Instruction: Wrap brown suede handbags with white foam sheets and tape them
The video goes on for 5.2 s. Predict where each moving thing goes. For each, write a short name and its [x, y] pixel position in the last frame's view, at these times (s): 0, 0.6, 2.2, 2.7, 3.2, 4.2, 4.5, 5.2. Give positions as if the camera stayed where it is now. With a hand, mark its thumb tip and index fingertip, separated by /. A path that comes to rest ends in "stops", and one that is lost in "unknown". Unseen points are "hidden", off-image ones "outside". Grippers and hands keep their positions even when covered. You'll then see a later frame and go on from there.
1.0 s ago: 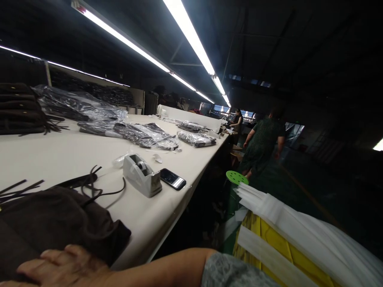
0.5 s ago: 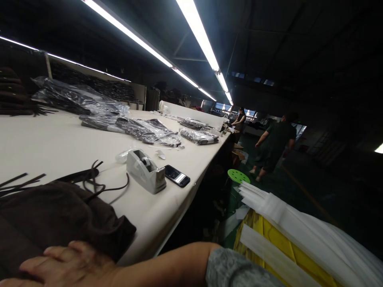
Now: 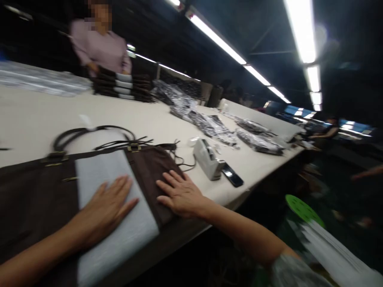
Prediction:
white foam sheet: [114, 211] [114, 211] [114, 211] [119, 216] [123, 219] [125, 203] [126, 195] [124, 205]
brown suede handbag: [99, 203] [99, 203] [99, 203] [99, 203] [99, 203] [99, 203] [92, 197] [90, 213]
left hand: [138, 201]/[138, 184] [115, 182]/[94, 170] unknown

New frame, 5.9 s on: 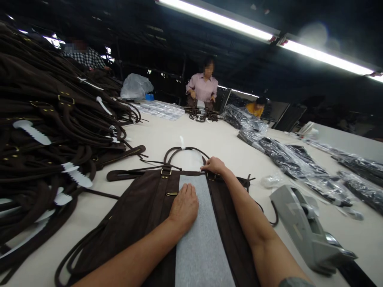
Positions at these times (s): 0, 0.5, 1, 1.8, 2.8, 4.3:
brown suede handbag: [183, 227] [181, 230] [182, 230] [182, 231] [186, 207] [186, 207]
right hand: [200, 169]/[205, 171] [194, 166]/[199, 169] [177, 171]/[180, 172] [188, 166]/[190, 171] [191, 164]/[190, 166] [194, 168]/[193, 165]

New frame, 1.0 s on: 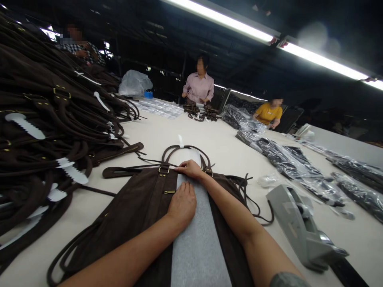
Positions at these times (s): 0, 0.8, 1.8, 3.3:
brown suede handbag: [180, 227] [181, 228] [184, 205] [184, 205]
right hand: [175, 169]/[178, 171] [186, 164]/[188, 169] [190, 163]/[189, 165] [193, 166]/[192, 164]

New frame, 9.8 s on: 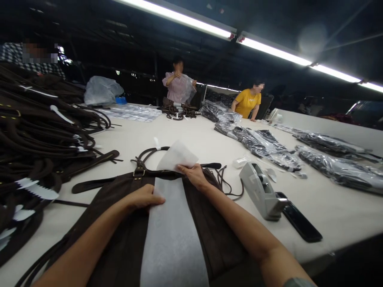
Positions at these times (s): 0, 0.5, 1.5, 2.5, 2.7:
white foam sheet: [174, 223] [175, 224] [175, 233] stops
left hand: [168, 198]/[162, 200] [165, 181]/[161, 184] [161, 178]/[157, 183] [176, 206]/[175, 190] [178, 212]/[174, 195]
right hand: [178, 166]/[177, 166] [176, 167]/[174, 167] [184, 212]/[170, 214] [187, 217]/[175, 216] [186, 223]/[179, 218]

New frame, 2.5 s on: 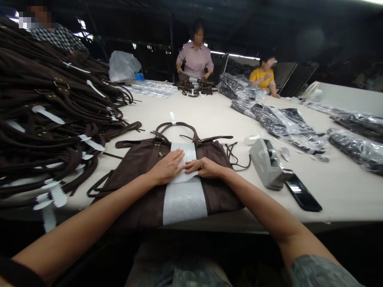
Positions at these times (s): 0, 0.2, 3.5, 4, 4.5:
piece of clear tape: hidden hidden hidden [285, 173] [286, 182]
right hand: [194, 175]/[184, 174] [192, 178]/[187, 175] [289, 161]/[293, 168] [288, 176]/[289, 182] [290, 187]/[291, 192]

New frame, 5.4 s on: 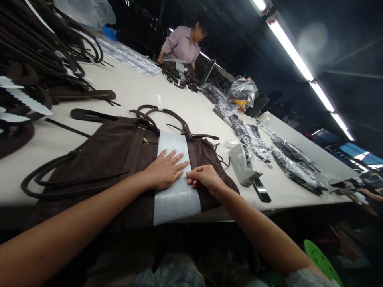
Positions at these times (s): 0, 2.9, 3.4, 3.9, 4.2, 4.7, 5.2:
piece of clear tape: hidden [258, 175] [241, 179] [177, 172] [174, 174] [174, 179] [176, 173]
right hand: [185, 174]/[189, 178] [261, 177]/[257, 181] [249, 181]/[243, 180] [179, 170]/[178, 173] [177, 173]/[176, 173] [177, 182]/[184, 175] [202, 180]/[204, 176]

